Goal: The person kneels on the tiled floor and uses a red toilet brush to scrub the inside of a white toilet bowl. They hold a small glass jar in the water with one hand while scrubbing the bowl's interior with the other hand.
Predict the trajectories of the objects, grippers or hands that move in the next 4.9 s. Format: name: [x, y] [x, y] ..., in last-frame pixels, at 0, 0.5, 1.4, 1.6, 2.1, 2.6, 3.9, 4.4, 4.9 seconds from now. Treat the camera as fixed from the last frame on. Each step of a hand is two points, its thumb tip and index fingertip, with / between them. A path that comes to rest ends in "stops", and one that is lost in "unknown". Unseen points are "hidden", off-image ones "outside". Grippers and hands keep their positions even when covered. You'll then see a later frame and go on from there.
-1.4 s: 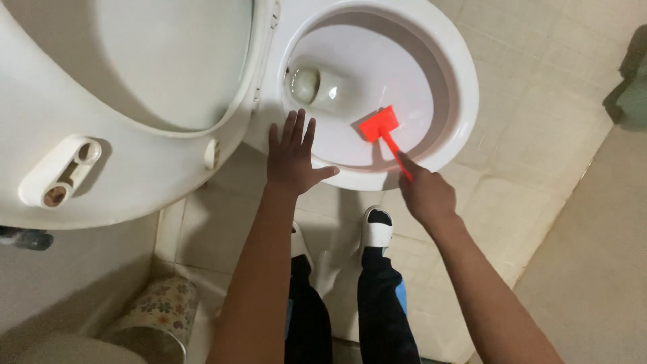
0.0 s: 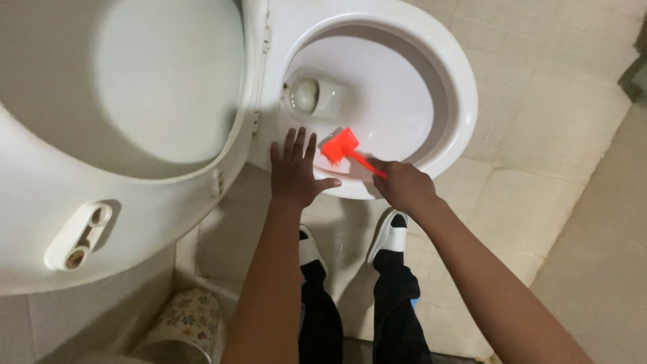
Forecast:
red toilet brush: [357, 157] [339, 152] [377, 151] [404, 118] [389, 133] [419, 122] [324, 120] [322, 116] [394, 108]
left hand: [341, 185]/[313, 133] [338, 185]/[311, 135] [340, 185]/[312, 134] [340, 185]/[312, 134] [340, 184]/[311, 133] [340, 184]/[312, 135] [318, 166]/[309, 138] [320, 164]/[315, 138] [322, 163]/[316, 138]
right hand: [376, 180]/[367, 159] [353, 171]/[355, 159] [400, 176]/[389, 156] [419, 150]/[411, 127] [408, 166]/[400, 143] [435, 158]/[430, 132] [343, 130]/[339, 116] [349, 145]/[339, 123] [415, 142]/[407, 117]

